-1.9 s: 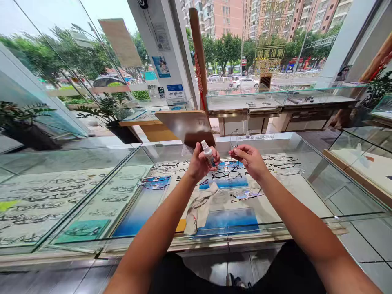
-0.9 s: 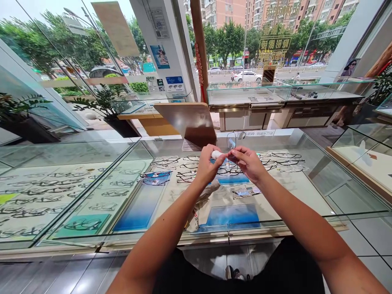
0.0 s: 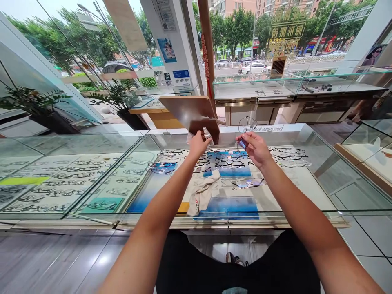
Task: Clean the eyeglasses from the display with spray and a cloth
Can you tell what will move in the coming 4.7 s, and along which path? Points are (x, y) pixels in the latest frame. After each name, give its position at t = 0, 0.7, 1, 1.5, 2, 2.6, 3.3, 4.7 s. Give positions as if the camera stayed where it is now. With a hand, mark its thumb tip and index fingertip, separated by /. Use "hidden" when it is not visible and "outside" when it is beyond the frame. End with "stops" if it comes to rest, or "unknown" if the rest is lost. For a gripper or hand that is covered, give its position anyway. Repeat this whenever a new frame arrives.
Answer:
beige cleaning cloth: (202, 192) (202, 192) (202, 194) (217, 157) (223, 154) (224, 163) (225, 165) (208, 159)
thin metal-framed eyeglasses: (244, 135) (243, 135) (243, 135) (242, 135) (240, 135) (233, 142) (233, 142) (224, 149)
left hand: (210, 139)/(206, 135) (213, 143)/(207, 146) (214, 184)/(211, 182) (224, 137)/(226, 143) (224, 143)/(226, 152) (233, 150)/(232, 159) (235, 155)/(237, 158) (216, 137)/(221, 147)
right hand: (242, 135)/(243, 137) (242, 135)/(244, 137) (241, 136)/(243, 138) (242, 136)/(242, 138) (242, 136)/(241, 139) (232, 143)/(234, 146) (234, 144)/(235, 147) (227, 155)/(231, 158)

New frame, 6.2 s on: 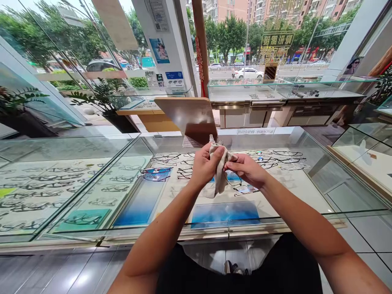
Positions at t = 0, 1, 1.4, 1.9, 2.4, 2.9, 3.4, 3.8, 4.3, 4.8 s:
beige cleaning cloth: (219, 167) (202, 149) (198, 135) (209, 124) (183, 113) (186, 116) (186, 113) (185, 114) (188, 116) (190, 117)
thin metal-framed eyeglasses: (230, 166) (241, 139) (254, 119) (248, 126) (225, 86) (234, 88) stops
left hand: (225, 147)/(221, 156) (200, 103)/(206, 106) (236, 122)/(221, 83) (241, 134)/(239, 99) (219, 101)/(194, 71) (216, 100)/(198, 77) (216, 98)/(196, 79) (216, 100)/(196, 77) (219, 102)/(197, 80) (217, 99)/(203, 79)
right hand: (226, 166)/(223, 167) (245, 141)/(244, 145) (255, 115)/(258, 124) (248, 123)/(251, 133) (248, 111)/(259, 81) (258, 99)/(266, 77) (257, 100)/(263, 81) (255, 101)/(259, 83) (253, 102)/(256, 86) (257, 98)/(267, 80)

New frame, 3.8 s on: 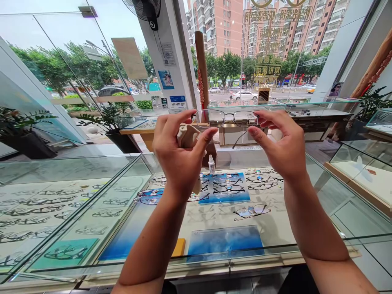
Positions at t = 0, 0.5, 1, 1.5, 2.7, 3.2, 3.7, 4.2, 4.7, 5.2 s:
beige cleaning cloth: (189, 143) (190, 144) (192, 144) (195, 144) (193, 142) (198, 145) (197, 143) (197, 142) (202, 146) (209, 156)
left hand: (216, 130)/(199, 112) (218, 131)/(200, 114) (216, 128)/(204, 112) (219, 128)/(204, 114) (215, 127)/(191, 110) (216, 127)/(193, 114) (218, 127)/(190, 116) (218, 126)/(191, 112) (220, 129)/(196, 114) (223, 129)/(198, 116)
right hand: (250, 129)/(252, 113) (248, 129)/(250, 115) (251, 127)/(258, 112) (249, 132)/(256, 112) (259, 124)/(254, 114) (259, 121)/(255, 114) (253, 122)/(250, 116) (256, 121)/(252, 115) (259, 118)/(256, 118) (257, 117)/(257, 120)

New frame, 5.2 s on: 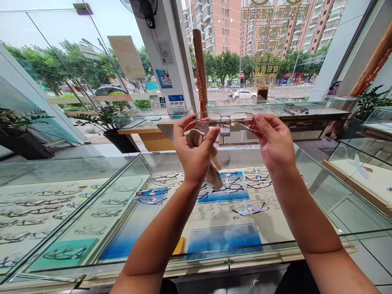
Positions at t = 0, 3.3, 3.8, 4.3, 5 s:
beige cleaning cloth: (207, 155) (211, 181) (210, 179) (207, 178) (202, 177)
thin metal-framed eyeglasses: (225, 123) (277, 164) hidden hidden hidden
black-framed eyeglasses: hidden hidden (259, 183) (248, 161) (229, 140)
left hand: (221, 127)/(196, 115) (230, 193)/(217, 186) (217, 190)/(206, 193) unknown
right hand: (255, 116)/(255, 118) (277, 162)/(274, 163) (266, 184)/(263, 186) (255, 159)/(248, 161) (235, 144)/(228, 144)

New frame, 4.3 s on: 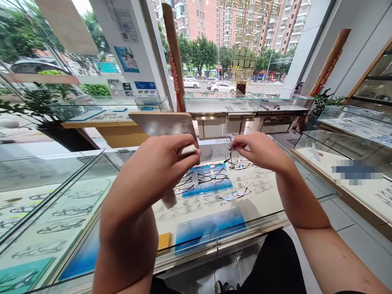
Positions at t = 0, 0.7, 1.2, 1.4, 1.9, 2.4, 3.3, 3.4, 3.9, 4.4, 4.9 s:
beige cleaning cloth: (195, 169) (190, 168) (194, 167) (194, 166) (193, 165) (191, 164) (191, 161) (190, 162) (190, 158) (180, 161) (181, 165)
black-framed eyeglasses: (232, 151) (215, 131) (217, 132) (217, 133) (218, 134) (216, 135) (213, 134) (214, 134) (217, 140) (226, 142) (224, 147)
right hand: (239, 149)/(232, 152) (221, 135)/(214, 135) (221, 134)/(216, 136) (221, 134)/(215, 138) (220, 132)/(219, 139) (219, 136)/(216, 141) (212, 133)/(216, 136) (213, 133)/(217, 136) (214, 135)/(220, 139) (224, 142)/(230, 144) (223, 148)/(229, 149)

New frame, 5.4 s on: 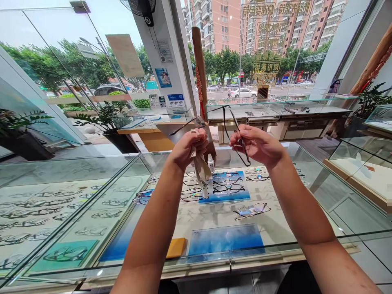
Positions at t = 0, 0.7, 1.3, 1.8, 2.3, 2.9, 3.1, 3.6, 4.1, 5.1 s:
small white spray bottle: (211, 163) (211, 163) (211, 163) (211, 163) (211, 163) (213, 161) (208, 151) (210, 163) (221, 166) (202, 154)
beige cleaning cloth: (202, 167) (214, 167) (221, 166) (220, 169) (195, 189) (204, 184) (201, 182) (216, 193) (217, 194) (209, 188)
black-framed eyeglasses: (237, 135) (235, 129) (238, 124) (242, 119) (259, 125) (248, 152) (249, 152) (244, 158) (233, 169) (247, 156)
left hand: (207, 135)/(197, 141) (231, 141)/(221, 147) (227, 134)/(217, 141) (218, 128)/(209, 140) (204, 148)/(201, 156) (216, 164)/(212, 160) (212, 155)/(210, 155) (218, 163)/(219, 164) (227, 157)/(223, 173) (206, 154)/(205, 153)
right hand: (239, 133)/(242, 138) (239, 127)/(240, 133) (240, 122)/(241, 128) (243, 122)/(244, 119) (258, 131)/(260, 132) (244, 155)/(248, 156) (245, 156)/(248, 156) (243, 160)/(244, 161) (234, 171)/(235, 172) (246, 157)/(247, 159)

